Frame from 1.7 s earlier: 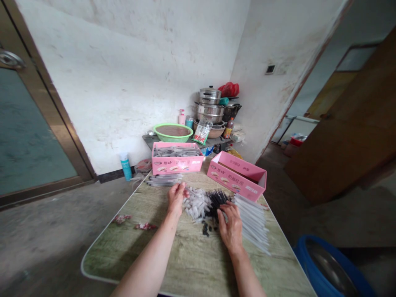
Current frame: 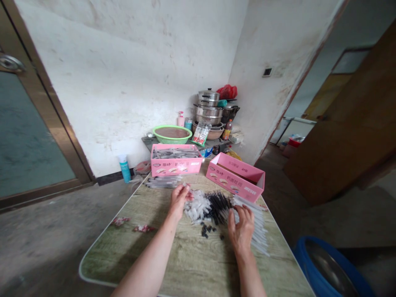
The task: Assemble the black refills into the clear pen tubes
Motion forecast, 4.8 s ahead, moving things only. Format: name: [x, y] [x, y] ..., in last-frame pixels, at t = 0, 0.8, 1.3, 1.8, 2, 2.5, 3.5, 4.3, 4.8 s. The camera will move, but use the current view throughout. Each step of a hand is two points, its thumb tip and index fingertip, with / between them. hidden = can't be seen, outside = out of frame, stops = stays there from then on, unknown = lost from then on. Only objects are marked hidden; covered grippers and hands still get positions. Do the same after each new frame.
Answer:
clear pen tube with black grip: [231, 210] [212, 217] [215, 229] [213, 223] [211, 217] [214, 227] [209, 211] [215, 210] [250, 205]
thin black pen refill: [184, 191] [202, 206] hidden hidden hidden hidden hidden hidden hidden
left hand: [190, 187]/[190, 186] [208, 200]/[209, 203] [208, 201]/[210, 204] [207, 201]/[208, 204] [208, 201]/[208, 204] [208, 201]/[208, 204] [206, 198]/[205, 201] [197, 190]/[198, 190] [193, 191]/[191, 189]
right hand: [232, 212]/[231, 209] [211, 214]/[208, 222] [212, 212]/[205, 221] [211, 211]/[203, 221] [210, 213]/[206, 222] [211, 212]/[203, 222] [208, 212]/[206, 217] [216, 210]/[215, 205] [247, 208]/[245, 205]

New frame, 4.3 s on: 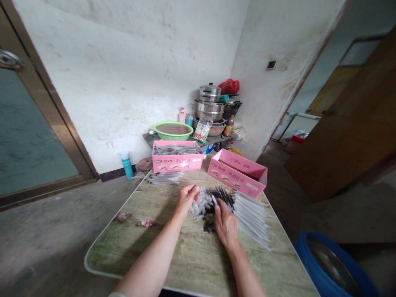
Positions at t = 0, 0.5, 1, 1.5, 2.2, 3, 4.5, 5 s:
clear pen tube with black grip: [217, 206] [252, 202] [251, 200] [251, 200] [251, 200] [251, 200] hidden hidden
clear pen tube with black grip: hidden hidden hidden hidden hidden [234, 205] [210, 214] [209, 214]
thin black pen refill: hidden hidden hidden hidden [173, 187] [178, 187] [186, 188] [186, 188]
left hand: [199, 186]/[200, 187] [195, 187]/[193, 185] [194, 191]/[194, 187] [172, 186]/[171, 176] [174, 191]/[177, 186] [177, 190]/[180, 188] [194, 185]/[190, 183] [193, 185]/[189, 184]
right hand: [218, 207]/[216, 202] [249, 204]/[247, 201] [242, 205]/[241, 199] [238, 206]/[238, 200] [237, 206]/[236, 199] [235, 207]/[234, 200] [211, 212]/[209, 215] [210, 212]/[208, 217]

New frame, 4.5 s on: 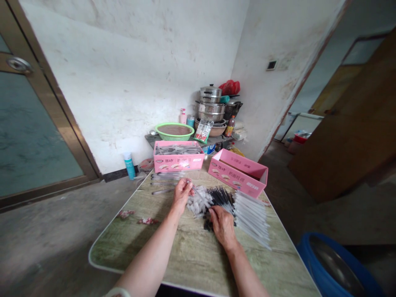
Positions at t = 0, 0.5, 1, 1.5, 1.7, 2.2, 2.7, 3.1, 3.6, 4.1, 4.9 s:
clear pen tube with black grip: [210, 212] [210, 212] [208, 212] [208, 212] [209, 213] [209, 213] [208, 212] [209, 212] [209, 212] [212, 214] [228, 206]
left hand: [194, 183]/[191, 182] [193, 183]/[190, 182] [193, 183]/[190, 183] [193, 183]/[190, 183] [193, 183]/[190, 183] [193, 183]/[190, 183] [193, 183]/[190, 183] [193, 183]/[190, 183] [193, 183]/[189, 183] [184, 179]/[181, 180] [173, 177]/[169, 179]
right hand: [212, 209]/[209, 213] [211, 210]/[208, 215] [209, 210]/[209, 215] [208, 210]/[210, 216] [209, 209]/[209, 217] [208, 210]/[209, 215] [208, 210]/[209, 214] [209, 210]/[207, 214] [209, 209]/[208, 217] [210, 212]/[210, 214] [227, 206]/[224, 210]

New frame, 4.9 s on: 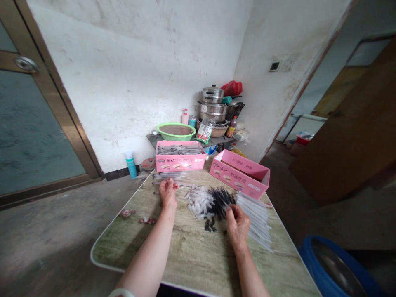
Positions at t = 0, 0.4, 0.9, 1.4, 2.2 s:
clear pen tube with black grip: [230, 207] [225, 209] [213, 214] [213, 210] [254, 201]
thin black pen refill: [180, 186] [207, 200] hidden hidden hidden
translucent pen cap: hidden [199, 191] [211, 203] [209, 204] hidden
left hand: [175, 177]/[171, 179] [200, 186]/[198, 185] [212, 199]/[214, 198] [206, 191]/[203, 197] [205, 197]/[205, 197]
right hand: [228, 208]/[226, 211] [227, 206]/[223, 206] [213, 208]/[209, 216] [214, 210]/[212, 215] [248, 205]/[247, 202]

